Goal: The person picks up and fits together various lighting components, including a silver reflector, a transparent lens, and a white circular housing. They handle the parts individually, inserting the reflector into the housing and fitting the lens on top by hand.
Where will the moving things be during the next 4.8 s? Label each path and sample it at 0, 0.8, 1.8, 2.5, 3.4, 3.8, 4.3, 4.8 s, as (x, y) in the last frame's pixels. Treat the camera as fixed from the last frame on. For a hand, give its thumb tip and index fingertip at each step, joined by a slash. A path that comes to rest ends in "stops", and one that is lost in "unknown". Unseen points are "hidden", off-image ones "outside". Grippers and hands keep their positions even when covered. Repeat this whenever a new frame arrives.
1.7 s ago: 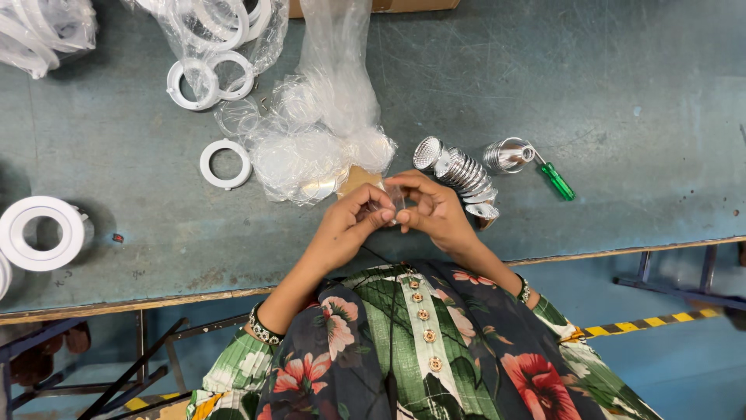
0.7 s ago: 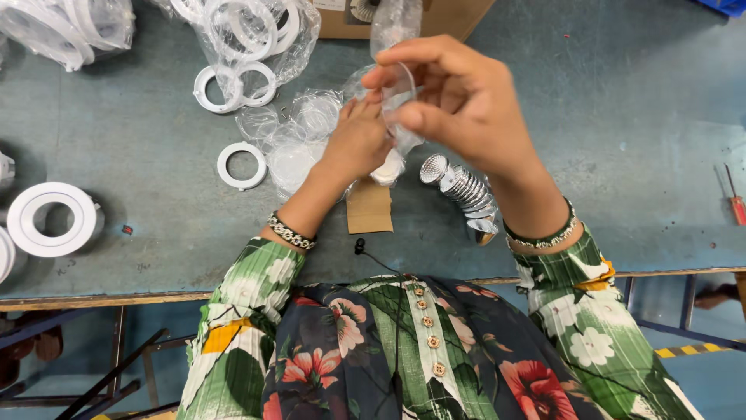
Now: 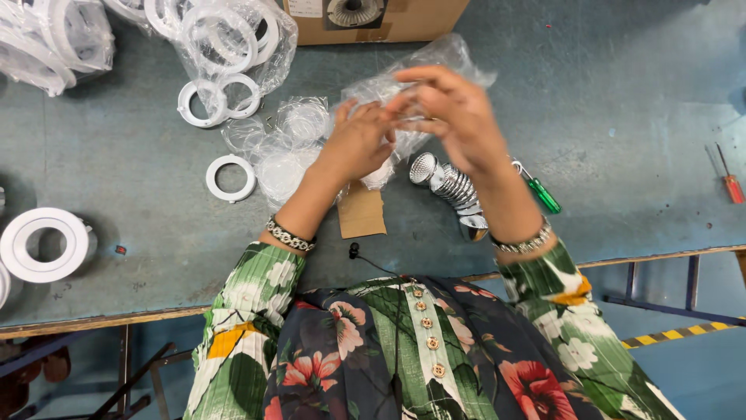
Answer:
clear round lens: (410, 105) hidden hidden hidden hidden hidden (355, 203) (366, 206)
clear plastic bag: (408, 79) (442, 87) (448, 93) (441, 96) (439, 107) stops
cardboard box: (375, 20) (375, 20) (375, 20) outside (400, 43) stops
left hand: (386, 150)/(387, 141) (353, 139)/(350, 130) (370, 138)/(404, 112) outside (517, 210)/(546, 159) (480, 203)/(495, 155) (365, 223)/(357, 187) (378, 223)/(374, 185)
right hand: (429, 98)/(407, 82) (388, 112)/(394, 110) (424, 113)/(422, 118) (414, 132)/(412, 136) (581, 166)/(524, 114) (555, 182)/(542, 135) (528, 182)/(539, 174) (519, 177)/(543, 158)

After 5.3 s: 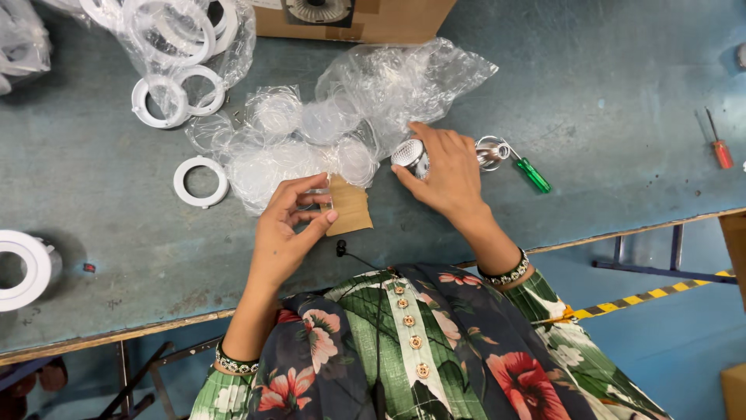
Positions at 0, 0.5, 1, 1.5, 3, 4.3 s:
clear round lens: (323, 196) (366, 209) (385, 223) (377, 227) (374, 223) (377, 231)
silver reflector cup: (408, 154) (401, 196) (388, 222) (377, 226) (374, 223) (377, 231)
left hand: (335, 215)/(325, 176) (370, 233)/(362, 185) (386, 252)/(379, 204) (385, 252)/(372, 206) (355, 228)/(357, 206) (364, 235)/(360, 219)
right hand: (398, 169)/(412, 123) (399, 226)/(416, 153) (408, 243)/(394, 193) (401, 230)/(384, 206) (394, 218)/(373, 199) (394, 222)/(373, 209)

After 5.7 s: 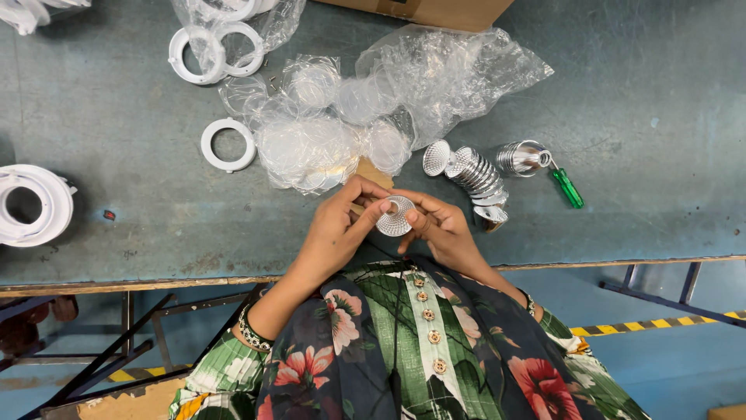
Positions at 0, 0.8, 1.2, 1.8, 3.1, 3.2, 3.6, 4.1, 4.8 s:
left hand: (386, 205)/(384, 196) (388, 220)/(389, 192) (386, 214)/(385, 190) (389, 223)/(389, 193) (390, 222)/(388, 198) (391, 224)/(389, 197) (389, 224)/(390, 203) stops

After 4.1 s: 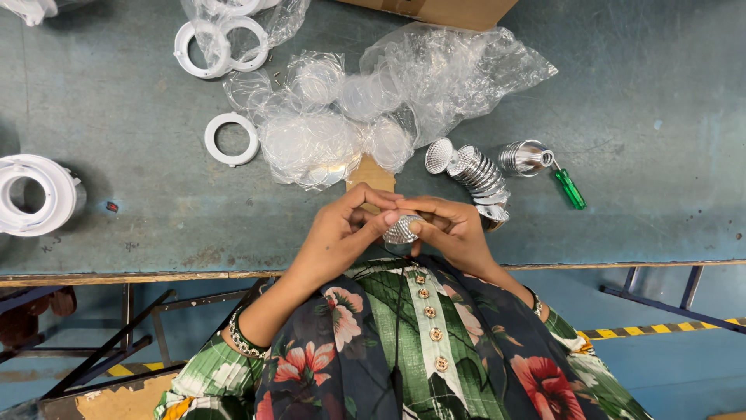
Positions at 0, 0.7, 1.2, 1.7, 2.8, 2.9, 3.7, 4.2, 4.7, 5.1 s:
clear round lens: (402, 229) (405, 220) (406, 219) (403, 199) (395, 194) (390, 195) (406, 196) (402, 192) (408, 193) (401, 194)
silver reflector cup: (402, 229) (405, 220) (406, 219) (403, 199) (395, 194) (390, 195) (406, 196) (402, 192) (408, 193) (401, 194)
left hand: (388, 217)/(389, 210) (392, 222)/(388, 205) (391, 222)/(390, 203) (399, 220)/(391, 184) (392, 209)/(387, 175) (388, 208)/(384, 174) (392, 207)/(393, 172) (387, 198)/(393, 171) (399, 205)/(398, 170) (392, 202)/(397, 173)
right hand: (412, 226)/(400, 204) (419, 215)/(401, 195) (420, 215)/(403, 194) (417, 197)/(399, 180) (416, 187)/(395, 176) (417, 190)/(394, 174) (418, 192)/(407, 170) (413, 191)/(404, 169) (413, 189)/(404, 169) (404, 195)/(402, 172)

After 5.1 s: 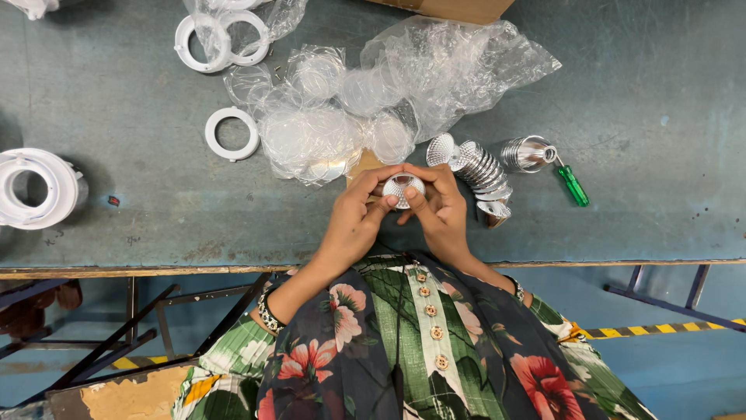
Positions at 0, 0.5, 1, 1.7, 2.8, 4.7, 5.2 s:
clear round lens: (403, 190) (403, 189) (395, 186) (392, 184) (407, 185) (400, 76) hidden
silver reflector cup: (403, 190) (403, 189) (395, 186) (392, 184) (407, 185) (396, 77) hidden
left hand: (394, 199)/(400, 169) (388, 197)/(392, 171) (390, 194)/(389, 165) (379, 175)/(384, 162) (385, 207)/(391, 164) (375, 79)/(387, 45) unknown
right hand: (407, 191)/(404, 169) (394, 186)/(392, 172) (401, 172)/(393, 172) (409, 174)/(389, 164) (407, 209)/(419, 161) (439, 204)/(438, 184) (445, 208)/(440, 207)

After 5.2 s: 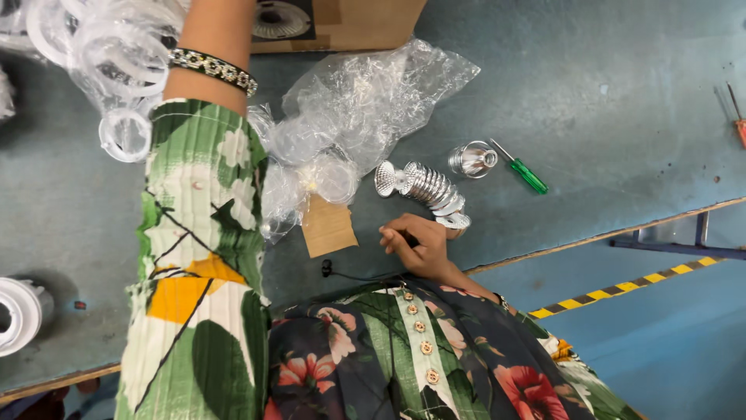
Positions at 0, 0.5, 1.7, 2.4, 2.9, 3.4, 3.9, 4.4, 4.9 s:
clear round lens: hidden hidden (348, 217) (362, 238) (362, 240) (360, 241) (359, 247) (364, 232) (355, 228)
right hand: (391, 230)/(386, 229) (387, 229)/(385, 229) (364, 223)/(363, 195) (372, 228)/(365, 209) (372, 232)/(367, 212) (369, 233)/(364, 215) (371, 235)/(362, 224) (374, 228)/(371, 212) (382, 230)/(372, 228)

